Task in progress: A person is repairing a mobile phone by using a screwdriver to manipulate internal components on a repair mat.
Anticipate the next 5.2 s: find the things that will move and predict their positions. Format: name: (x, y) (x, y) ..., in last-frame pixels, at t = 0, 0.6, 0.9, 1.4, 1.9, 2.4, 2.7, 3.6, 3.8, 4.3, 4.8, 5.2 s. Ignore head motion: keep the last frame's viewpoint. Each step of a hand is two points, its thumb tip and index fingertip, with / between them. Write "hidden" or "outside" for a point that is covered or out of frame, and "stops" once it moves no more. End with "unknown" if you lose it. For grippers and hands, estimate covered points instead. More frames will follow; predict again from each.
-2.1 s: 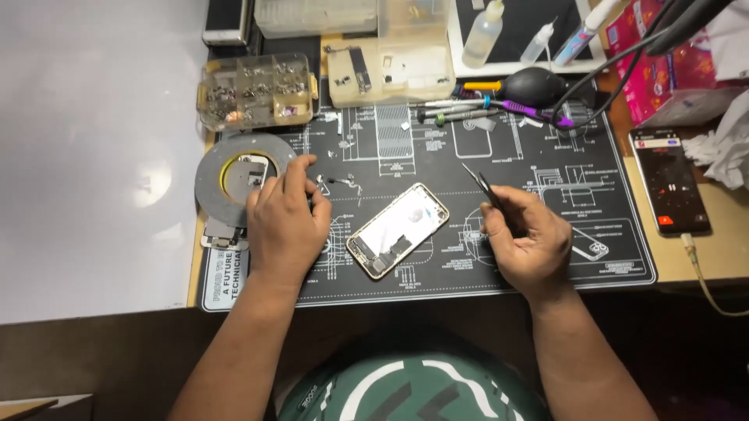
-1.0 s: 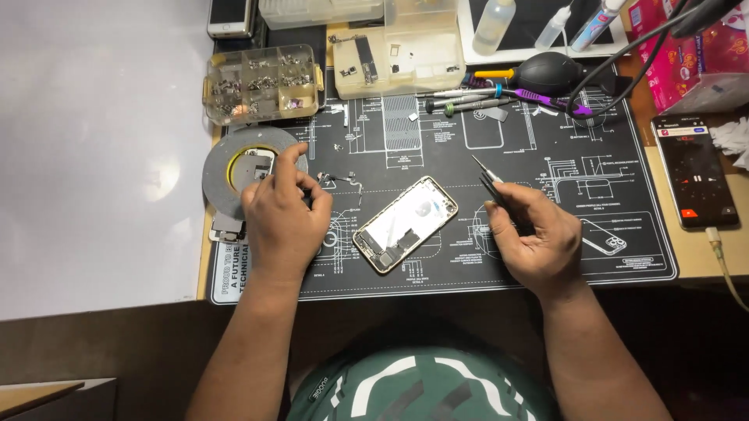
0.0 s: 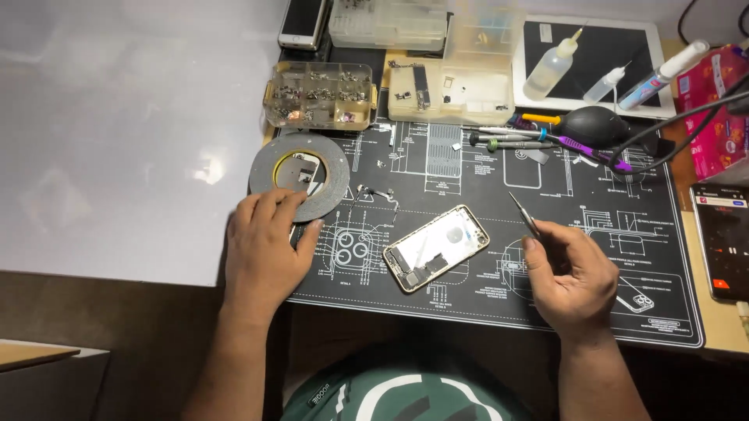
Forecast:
grey tape roll with yellow core: (300, 175) (288, 187) (319, 236) (351, 258) (341, 258) (338, 272) (340, 270) (297, 223) (283, 207) (287, 208) (293, 203) (292, 203)
black tweezers: (541, 240) (586, 218) (566, 223) (566, 223) (566, 223) (566, 223) (566, 223) (566, 223) (566, 223) (556, 215) (563, 208) (599, 202)
left hand: (318, 221)/(304, 195) (325, 243)/(300, 217) (377, 305)/(339, 273) (413, 316)/(377, 292) (398, 311)/(366, 286) (399, 317)/(370, 297) (400, 320)/(367, 295) (332, 267)/(321, 240) (331, 251)/(312, 226) (327, 245)/(311, 223) (330, 243)/(316, 215) (330, 241)/(316, 215)
right hand: (530, 239)/(538, 227) (580, 225)/(590, 201) (565, 221)/(581, 199) (416, 304)/(418, 286) (406, 303)/(404, 290) (409, 315)/(413, 305) (409, 316)/(414, 309) (571, 242)/(562, 238) (588, 236)/(587, 233) (562, 224)/(571, 224) (568, 218)/(572, 226) (598, 215)/(606, 220)

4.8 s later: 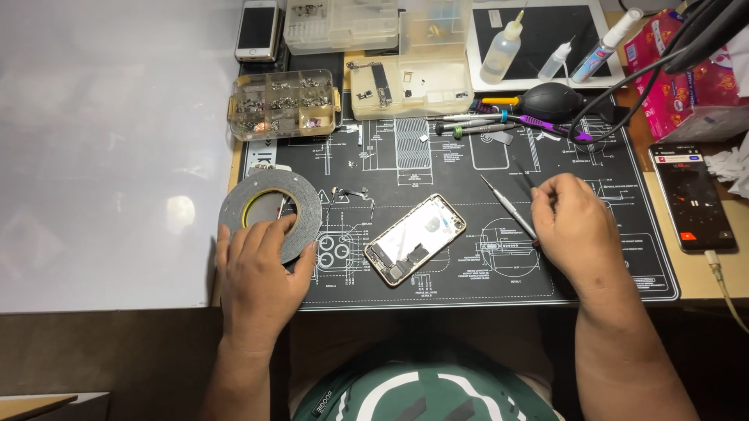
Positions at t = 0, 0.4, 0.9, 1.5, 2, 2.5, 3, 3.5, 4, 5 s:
grey tape roll with yellow core: (270, 214) (270, 214) (267, 209) (262, 194) (268, 194) stops
black tweezers: (530, 185) (559, 174) (557, 224) (582, 201) (573, 203) (575, 201) (588, 206) (490, 255) (483, 251) (472, 259)
left hand: (312, 248)/(295, 222) (312, 246)/(294, 222) (307, 243)/(285, 216) (305, 230)/(294, 200) (339, 210)/(328, 207) (327, 199)/(324, 205) (331, 206)/(328, 207) (421, 278)/(395, 233) (410, 269)/(390, 229) (411, 268)/(389, 223)
right hand: (539, 194)/(545, 202) (565, 187)/(574, 191) (582, 191)/(576, 175) (582, 206)/(570, 188) (568, 208)/(558, 194) (592, 214)/(572, 189) (582, 202)/(598, 193) (488, 259)/(483, 242) (487, 251)/(480, 242) (481, 257)/(475, 245)

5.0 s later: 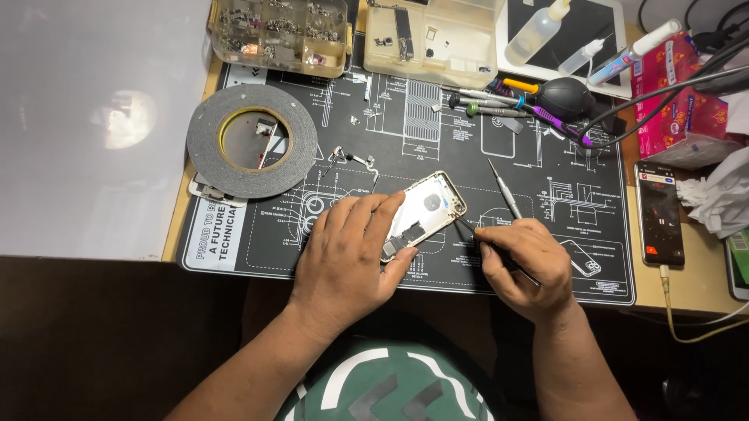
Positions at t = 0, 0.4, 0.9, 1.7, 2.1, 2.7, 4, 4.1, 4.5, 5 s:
black tweezers: (501, 251) (503, 254) (499, 253) (569, 208) (611, 235) (569, 221) (547, 197) stops
small black flex cable: (356, 159) (356, 159) (356, 159) (356, 159) (356, 159) (361, 162) (427, 201) (426, 199) (430, 196) (430, 191)
left hand: (412, 248)/(398, 197) (412, 250)/(398, 199) (411, 249)/(398, 197) (412, 251)/(397, 197) (325, 182)/(314, 170) (327, 160)/(325, 166) (405, 181)/(400, 184) (404, 183)/(398, 188) stops
right hand: (484, 247)/(480, 234) (487, 249)/(482, 236) (478, 245)/(474, 232) (557, 201)/(551, 187) (599, 225)/(597, 218) (567, 215)/(560, 202) (466, 196)/(470, 182) (462, 199)/(464, 188) (438, 202)/(441, 203) (440, 197)/(443, 201)

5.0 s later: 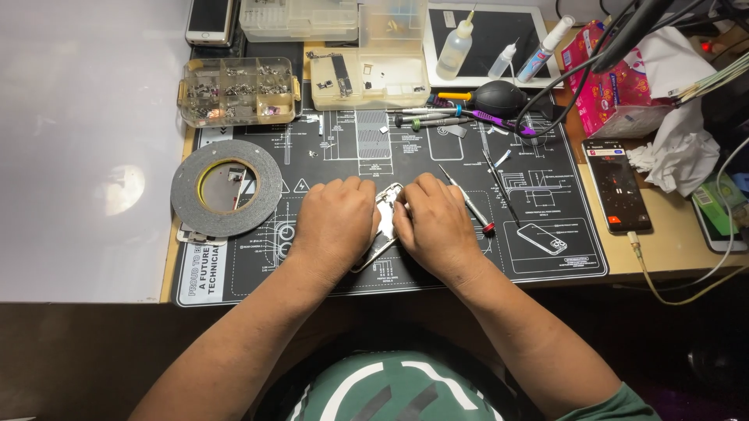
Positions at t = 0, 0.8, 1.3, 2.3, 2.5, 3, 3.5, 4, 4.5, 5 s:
small black flex cable: (389, 201) (391, 195) (394, 197) (401, 203) (403, 203) (404, 204) (409, 202) stops
left hand: (367, 197)/(361, 208) (377, 198)/(367, 203) (374, 197)/(367, 199) (381, 199)/(372, 197) (385, 196)/(374, 196) (386, 193)/(382, 192) (386, 196)/(385, 194) (388, 193)/(388, 188) stops
right hand: (398, 205)/(403, 208) (396, 197)/(407, 202) (389, 198)/(392, 190) (416, 203)/(412, 194) (433, 211)/(427, 202) (432, 219)/(430, 212) (427, 226)/(422, 215) (429, 226)/(422, 216) (421, 229)/(413, 213) (429, 223)/(426, 207)

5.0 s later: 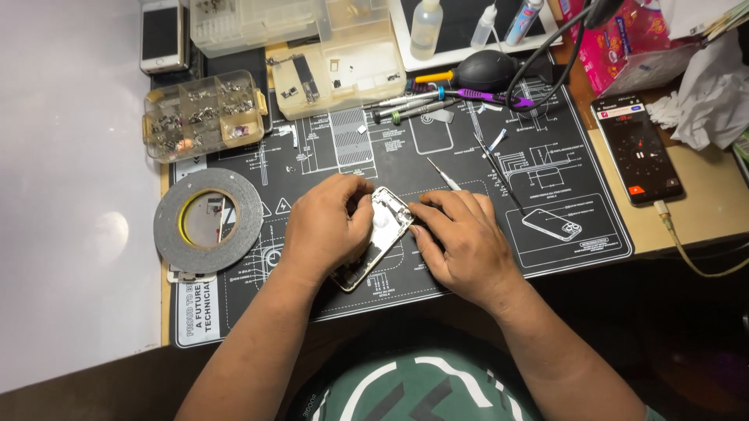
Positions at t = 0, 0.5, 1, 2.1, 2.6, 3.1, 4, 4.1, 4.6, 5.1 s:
left hand: (370, 199)/(371, 194) (369, 203)/(371, 194) (363, 200)/(366, 192) (357, 212)/(366, 190) (356, 209)/(365, 193) (357, 210)/(363, 191) (356, 211)/(364, 185) (356, 211)/(364, 186) (339, 200)/(349, 182) (350, 214)/(352, 189)

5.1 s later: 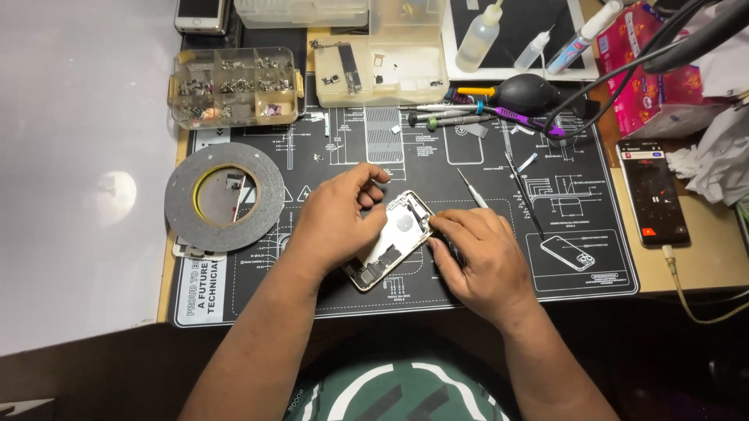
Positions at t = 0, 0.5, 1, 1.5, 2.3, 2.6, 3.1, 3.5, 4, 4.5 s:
left hand: (378, 212)/(383, 186) (384, 213)/(389, 189) (385, 209)/(389, 192) (392, 203)/(389, 194) (395, 201)/(389, 200) (390, 202)/(387, 200) (388, 198)/(389, 200) (393, 202)/(390, 202) (385, 196)/(389, 183) (375, 200)/(386, 173)

